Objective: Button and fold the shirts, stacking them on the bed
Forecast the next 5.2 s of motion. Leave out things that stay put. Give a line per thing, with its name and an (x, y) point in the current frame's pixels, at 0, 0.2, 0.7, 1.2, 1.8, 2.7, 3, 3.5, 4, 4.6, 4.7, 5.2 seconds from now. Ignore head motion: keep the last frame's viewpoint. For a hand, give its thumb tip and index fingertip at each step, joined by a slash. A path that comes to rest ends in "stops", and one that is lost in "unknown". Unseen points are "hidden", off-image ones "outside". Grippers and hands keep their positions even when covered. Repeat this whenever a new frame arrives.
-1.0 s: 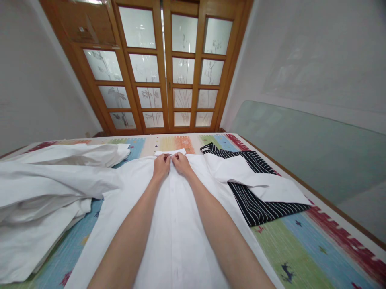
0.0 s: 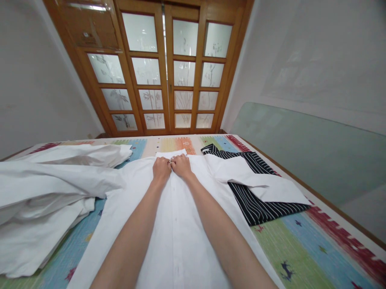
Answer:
white button-up shirt: (175, 213) (175, 215) (175, 219) (174, 222) stops
left hand: (167, 163)/(171, 163) (167, 164)/(170, 165) (166, 170)/(168, 166) (169, 176)/(172, 174) (161, 180)/(170, 172) (169, 173)/(172, 170) (172, 173)/(176, 171) (172, 172)/(174, 173) (170, 172)/(172, 170) stops
right hand: (173, 162)/(171, 163) (176, 164)/(172, 158) (173, 172)/(175, 163) (179, 175)/(173, 174) (168, 176)/(174, 174) (177, 170)/(177, 173) (178, 169)/(177, 172) (179, 169)/(177, 172) (177, 172)/(174, 172) stops

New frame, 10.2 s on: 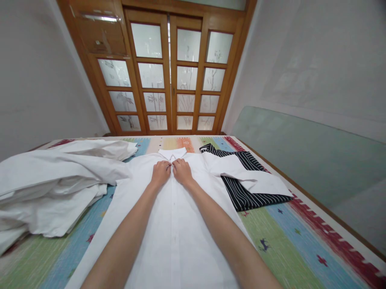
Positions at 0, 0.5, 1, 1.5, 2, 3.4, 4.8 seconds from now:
left hand: (168, 167)/(171, 166) (169, 172)/(170, 166) (171, 183)/(174, 178) (171, 184)/(176, 182) (173, 183)/(174, 183) stops
right hand: (175, 167)/(172, 166) (173, 176)/(174, 167) (178, 183)/(175, 176) (173, 176)/(174, 179) (176, 182)/(178, 183) (177, 181)/(177, 183) (181, 180)/(175, 182)

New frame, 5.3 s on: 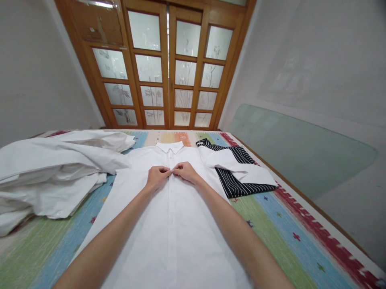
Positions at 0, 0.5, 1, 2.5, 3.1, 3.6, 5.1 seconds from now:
left hand: (172, 172)/(171, 173) (170, 172)/(165, 166) (168, 172)/(164, 168) (169, 172)/(169, 175) (167, 172)/(168, 175) (167, 173)/(169, 173) (167, 181)/(170, 180)
right hand: (172, 172)/(173, 174) (173, 173)/(173, 174) (173, 173)/(173, 174) (173, 173)/(172, 174) (174, 174)/(172, 175) (172, 173)/(171, 173) (167, 201)/(171, 196)

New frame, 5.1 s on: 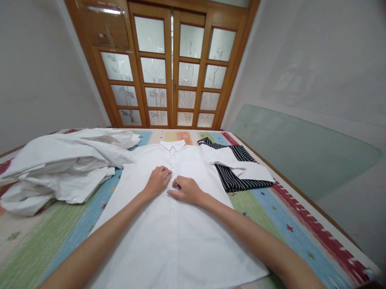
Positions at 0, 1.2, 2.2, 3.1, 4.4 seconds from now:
left hand: (169, 176)/(172, 175) (171, 184)/(174, 184) (177, 185)/(173, 185) stops
right hand: (169, 193)/(173, 189) (179, 184)/(177, 178) stops

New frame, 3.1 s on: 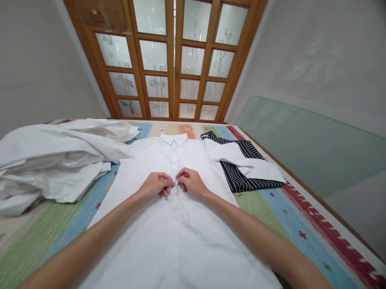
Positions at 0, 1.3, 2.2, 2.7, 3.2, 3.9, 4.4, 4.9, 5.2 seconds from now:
left hand: (177, 184)/(173, 184) (178, 184)/(173, 186) (174, 183)/(172, 187) (171, 183)/(171, 186) (169, 181)/(171, 182) (170, 203)/(172, 199) (175, 224)/(179, 216) (172, 217)/(175, 216) (170, 216)/(174, 217)
right hand: (180, 181)/(178, 179) (179, 182)/(178, 179) (177, 184)/(182, 179) (178, 184)/(182, 180) (178, 186)/(173, 185) (178, 224)/(174, 221) (170, 216)/(178, 220) (183, 216)/(179, 218) (183, 216)/(179, 219)

